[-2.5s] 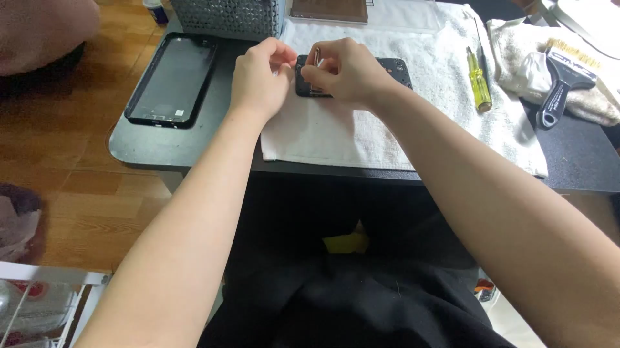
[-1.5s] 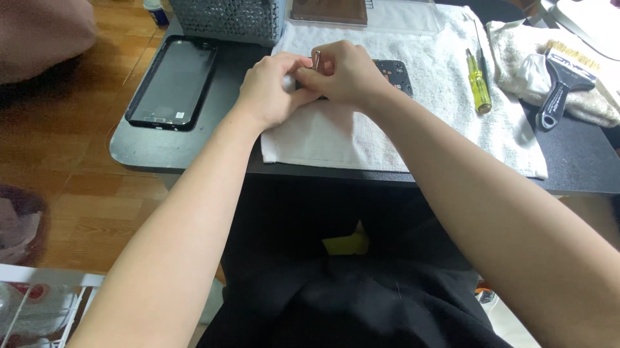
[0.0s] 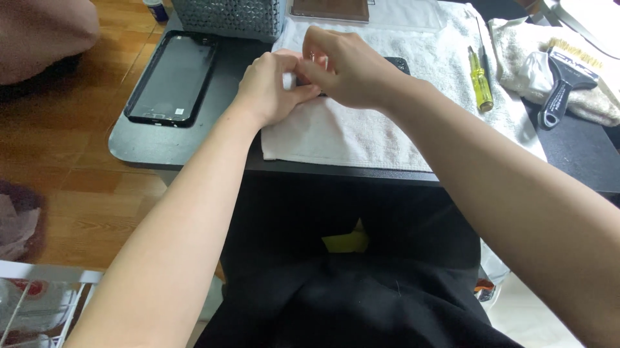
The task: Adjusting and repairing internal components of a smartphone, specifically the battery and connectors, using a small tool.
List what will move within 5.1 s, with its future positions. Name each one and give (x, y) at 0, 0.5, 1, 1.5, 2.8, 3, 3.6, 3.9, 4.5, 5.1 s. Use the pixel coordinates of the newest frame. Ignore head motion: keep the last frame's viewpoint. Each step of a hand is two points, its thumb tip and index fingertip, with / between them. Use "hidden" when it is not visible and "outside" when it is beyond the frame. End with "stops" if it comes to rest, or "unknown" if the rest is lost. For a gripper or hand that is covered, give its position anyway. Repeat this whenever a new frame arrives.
small silver precision screwdriver: (314, 59) (311, 61) (308, 63) hidden (315, 64) (315, 65) (330, 56) (337, 51) (353, 42) (375, 39)
left hand: (319, 87)/(315, 83) (319, 90)/(311, 79) (323, 94)/(316, 83) (317, 90)/(312, 93) (318, 90)/(316, 82) (317, 89)/(310, 93) (315, 92)/(306, 91) (314, 90)/(308, 84) (296, 74)/(313, 64) (314, 29)/(317, 2)
right hand: (300, 64)/(311, 65) (293, 59)/(321, 84) (302, 65)/(327, 89) (314, 65)/(312, 71) (299, 67)/(320, 77) (314, 75)/(313, 74) (298, 73)/(319, 83) (298, 71)/(316, 84) (343, 44)/(348, 54) (362, 37)/(371, 50)

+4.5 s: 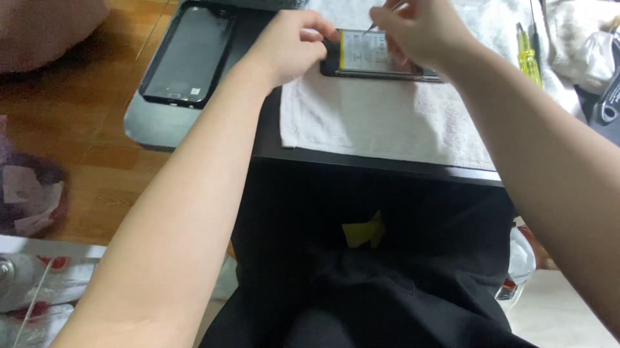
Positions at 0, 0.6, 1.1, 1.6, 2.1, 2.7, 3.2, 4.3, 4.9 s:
small silver precision screwdriver: (385, 15) (410, 12) (413, 7) (412, 10) (412, 12) outside outside outside outside
left hand: (319, 51)/(339, 41) (340, 0)/outside (332, 20)/outside (332, 4)/outside outside/(357, 0) (340, 3)/outside (350, 4)/outside (348, 3)/outside (348, 5)/outside
right hand: (374, 17)/(379, 29) (395, 10)/(404, 24) (397, 7)/(404, 23) (396, 8)/(402, 24) (395, 11)/(402, 24) outside outside outside outside

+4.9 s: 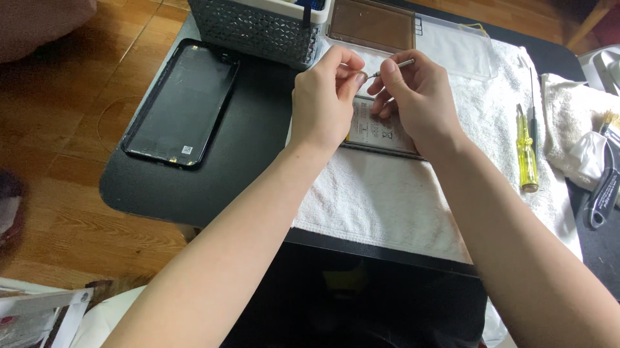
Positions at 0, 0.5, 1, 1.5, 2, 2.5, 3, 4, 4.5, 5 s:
small silver precision screwdriver: (391, 69) (390, 62) (389, 61) (389, 74) (362, 67) (356, 65) (362, 67) hidden hidden hidden
left hand: (361, 76)/(361, 69) (358, 70)/(360, 63) (360, 70)/(360, 62) (308, 86)/(341, 69) (326, 85)/(341, 80) (326, 88)/(340, 80) (356, 92)/(341, 79) (346, 89)/(345, 89) (352, 86)/(343, 90) (349, 86)/(345, 83)
right hand: (383, 62)/(382, 72) (380, 52)/(382, 69) (378, 53)/(385, 65) (376, 76)/(386, 85) (353, 70)/(360, 74) (344, 74)/(354, 76) (338, 60)/(366, 98) (325, 59)/(354, 90) (354, 74)/(373, 88) (342, 55)/(358, 85)

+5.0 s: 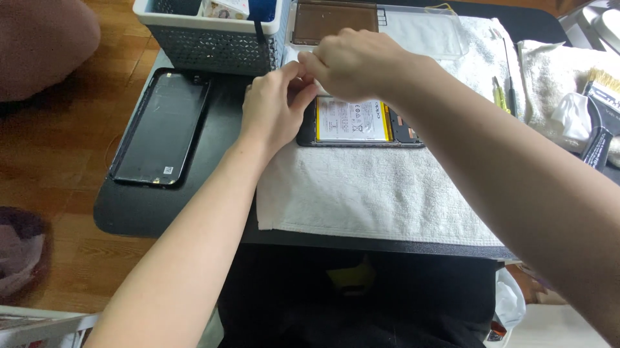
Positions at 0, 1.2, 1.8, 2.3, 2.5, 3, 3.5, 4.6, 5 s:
left hand: (316, 84)/(312, 83) (313, 89)/(309, 94) (311, 100)/(311, 97) (311, 96)/(304, 77) (316, 92)/(311, 73) (317, 91)/(312, 68) (324, 88)/(303, 81) (318, 94)/(313, 95) (313, 100)/(311, 85)
right hand: (301, 56)/(325, 82) (302, 67)/(331, 83) (320, 90)/(328, 82) (309, 74)/(328, 88) (289, 86)/(325, 87) (309, 73)/(320, 76) (300, 58)/(332, 93) (306, 75)/(329, 84) (307, 79)/(323, 77)

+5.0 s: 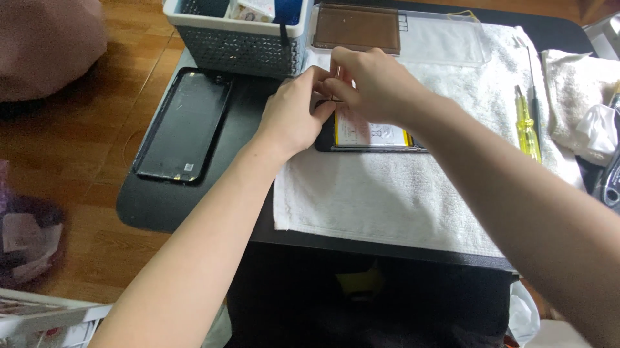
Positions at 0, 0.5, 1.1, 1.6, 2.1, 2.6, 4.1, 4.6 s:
small silver precision screwdriver: (337, 77) (384, 86) (393, 85) (393, 84) (392, 85) (393, 85) (392, 86) (387, 80)
left hand: (330, 104)/(330, 90) (345, 79)/(341, 60) (338, 47)/(348, 30) (342, 56)/(346, 41) (342, 60)/(340, 45) (343, 63)/(347, 39) (324, 44)/(336, 54) (340, 88)/(350, 84)
right hand: (326, 83)/(341, 82) (378, 82)/(388, 92) (385, 79)/(392, 92) (384, 80)/(392, 92) (384, 82)/(392, 93) (384, 81)/(392, 93) (384, 81)/(393, 94) (378, 77)/(387, 92)

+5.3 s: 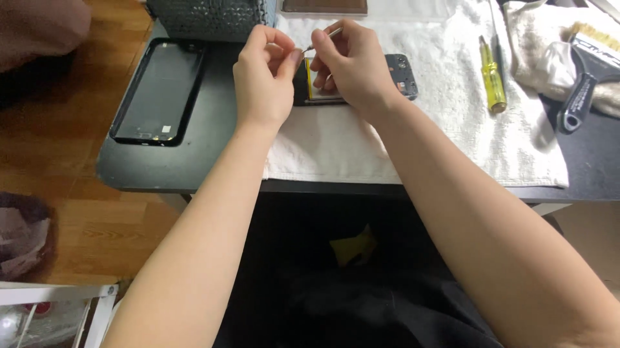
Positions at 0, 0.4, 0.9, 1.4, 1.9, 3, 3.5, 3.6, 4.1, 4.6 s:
left hand: (297, 51)/(290, 52) (296, 50)/(289, 51) (292, 50)/(288, 51) (294, 50)/(288, 52) (300, 54)/(296, 55) (280, 68)/(286, 57) (290, 78)/(303, 90) (289, 50)/(290, 53) (297, 59)/(294, 53) (296, 57)/(295, 52)
right hand: (315, 31)/(320, 48) (313, 31)/(317, 51) (309, 34)/(314, 53) (310, 38)/(313, 54) (316, 38)/(317, 50) (318, 38)/(323, 52) (317, 40)/(322, 56) (316, 39)/(321, 56) (313, 34)/(318, 54) (311, 44)/(314, 53)

